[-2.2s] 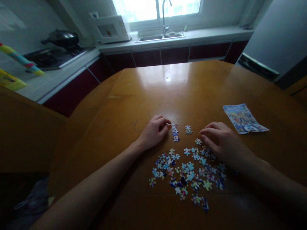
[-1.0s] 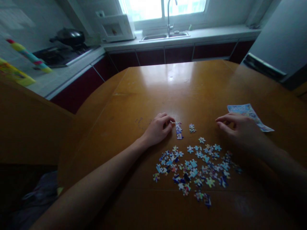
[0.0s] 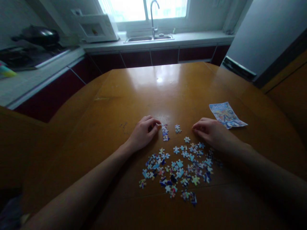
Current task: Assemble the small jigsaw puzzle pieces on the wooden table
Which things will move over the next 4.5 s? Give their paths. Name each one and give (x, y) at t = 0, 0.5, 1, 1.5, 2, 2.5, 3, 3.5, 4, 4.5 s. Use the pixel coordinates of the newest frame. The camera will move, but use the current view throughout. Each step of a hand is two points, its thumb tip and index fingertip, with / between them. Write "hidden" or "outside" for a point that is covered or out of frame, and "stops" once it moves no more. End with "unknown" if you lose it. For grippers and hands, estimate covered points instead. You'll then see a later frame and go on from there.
right hand: (195, 131)/(193, 132) (193, 133)/(190, 135) (202, 126)/(199, 127) (215, 136)/(214, 139) (214, 149)/(216, 147) (221, 159)/(220, 152) (212, 151)/(219, 150) (207, 156)/(212, 152) (213, 163)/(215, 159) (210, 167)/(212, 168)

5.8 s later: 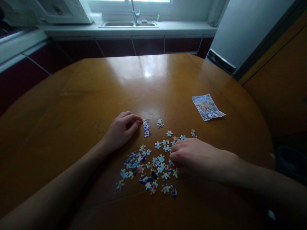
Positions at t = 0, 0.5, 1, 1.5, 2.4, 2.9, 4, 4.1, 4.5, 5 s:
white patterned puzzle piece: hidden hidden hidden hidden (160, 131) (139, 118) stops
light green puzzle piece: (176, 172) (181, 172) hidden hidden (182, 173) stops
left hand: (139, 122)/(142, 122) (139, 122)/(142, 123) (139, 122)/(142, 123) (139, 122)/(142, 123) (135, 124)/(141, 125) (138, 126)/(146, 125) (132, 124)/(139, 119) (133, 123)/(140, 119) (138, 125)/(146, 119) (137, 127)/(146, 122)
right hand: (178, 168)/(181, 169) (185, 168)/(188, 172) (168, 175)/(174, 175) (170, 178)/(173, 183) (166, 132)/(166, 132) (144, 115)/(142, 118) (154, 103)/(150, 105) (156, 106)/(151, 109) (160, 109)/(156, 112) (164, 123)/(162, 125)

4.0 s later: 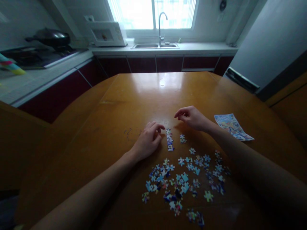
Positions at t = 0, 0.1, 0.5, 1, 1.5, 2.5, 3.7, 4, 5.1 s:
pale multicolored puzzle piece: (183, 141) (183, 141) (183, 141) (182, 140) (180, 139) (168, 130) (169, 132) stops
pale blue and white puzzle piece: (182, 137) (182, 137) (182, 137) (182, 137) (182, 137) (182, 137) (181, 135) (180, 135) (169, 128)
left hand: (158, 135)/(165, 131) (159, 134)/(166, 131) (163, 137)/(172, 132) (162, 139)/(171, 135) (160, 135)/(167, 131) (165, 136)/(170, 135) stops
right hand: (179, 117)/(175, 119) (181, 120)/(175, 122) (184, 123)/(179, 126) (188, 138)/(186, 140) (187, 140)/(185, 141) (171, 128)/(168, 130) (184, 135)/(182, 134) (184, 136)/(183, 136) (168, 126)/(168, 126)

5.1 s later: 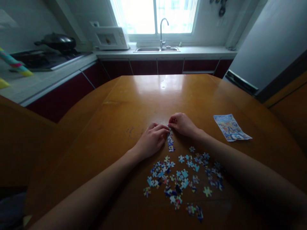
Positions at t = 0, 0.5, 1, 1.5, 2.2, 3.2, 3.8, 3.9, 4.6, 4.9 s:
blue patterned puzzle piece: hidden hidden hidden hidden hidden (158, 143) (169, 120) (168, 122) stops
left hand: (164, 136)/(172, 134) (164, 137)/(171, 135) (164, 136)/(171, 134) (164, 137)/(171, 133) (156, 131)/(161, 125) (161, 132)/(165, 130) (165, 135)/(172, 129) stops
right hand: (169, 125)/(169, 126) (172, 125)/(170, 126) (171, 125)/(170, 127) (171, 126)/(170, 128) (162, 151)/(159, 154) (159, 140)/(159, 142) (170, 120)/(168, 119) (170, 122)/(168, 122) (170, 122)/(168, 124) (175, 119)/(169, 121)

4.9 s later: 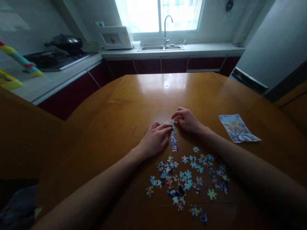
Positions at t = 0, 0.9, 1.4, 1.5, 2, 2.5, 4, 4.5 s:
left hand: (168, 135)/(176, 129) (168, 135)/(174, 127) (165, 130)/(170, 121) (165, 131)/(170, 122) (166, 131)/(170, 124) (166, 131)/(171, 127) (167, 132)/(171, 130) (170, 134)/(175, 127)
right hand: (178, 119)/(172, 120) (174, 123)/(172, 125) (181, 117)/(178, 115) (182, 115)/(182, 112) (185, 109)/(184, 105) (199, 127)/(196, 128) (193, 172)/(192, 177) (200, 131)/(200, 130)

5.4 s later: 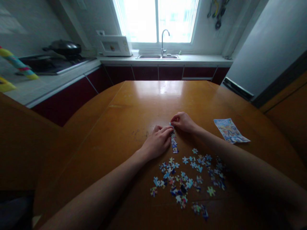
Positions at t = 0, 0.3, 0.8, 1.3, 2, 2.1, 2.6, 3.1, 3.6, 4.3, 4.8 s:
left hand: (171, 138)/(177, 130) (171, 137)/(176, 131) (170, 137)/(174, 130) (168, 134)/(170, 127) (167, 134)/(169, 123) (164, 135)/(169, 123) (162, 136)/(169, 123) (162, 136)/(169, 123) (162, 137)/(169, 124) (163, 133)/(166, 121) (168, 132)/(172, 127)
right hand: (171, 124)/(171, 124) (172, 122)/(171, 124) (175, 123)/(171, 124) (204, 127)/(197, 129) (206, 136)/(200, 138) (205, 136)/(199, 138) (204, 136)/(198, 138) (204, 137)/(198, 138) (203, 139)/(196, 140) (197, 145)/(191, 149) (197, 145)/(192, 149)

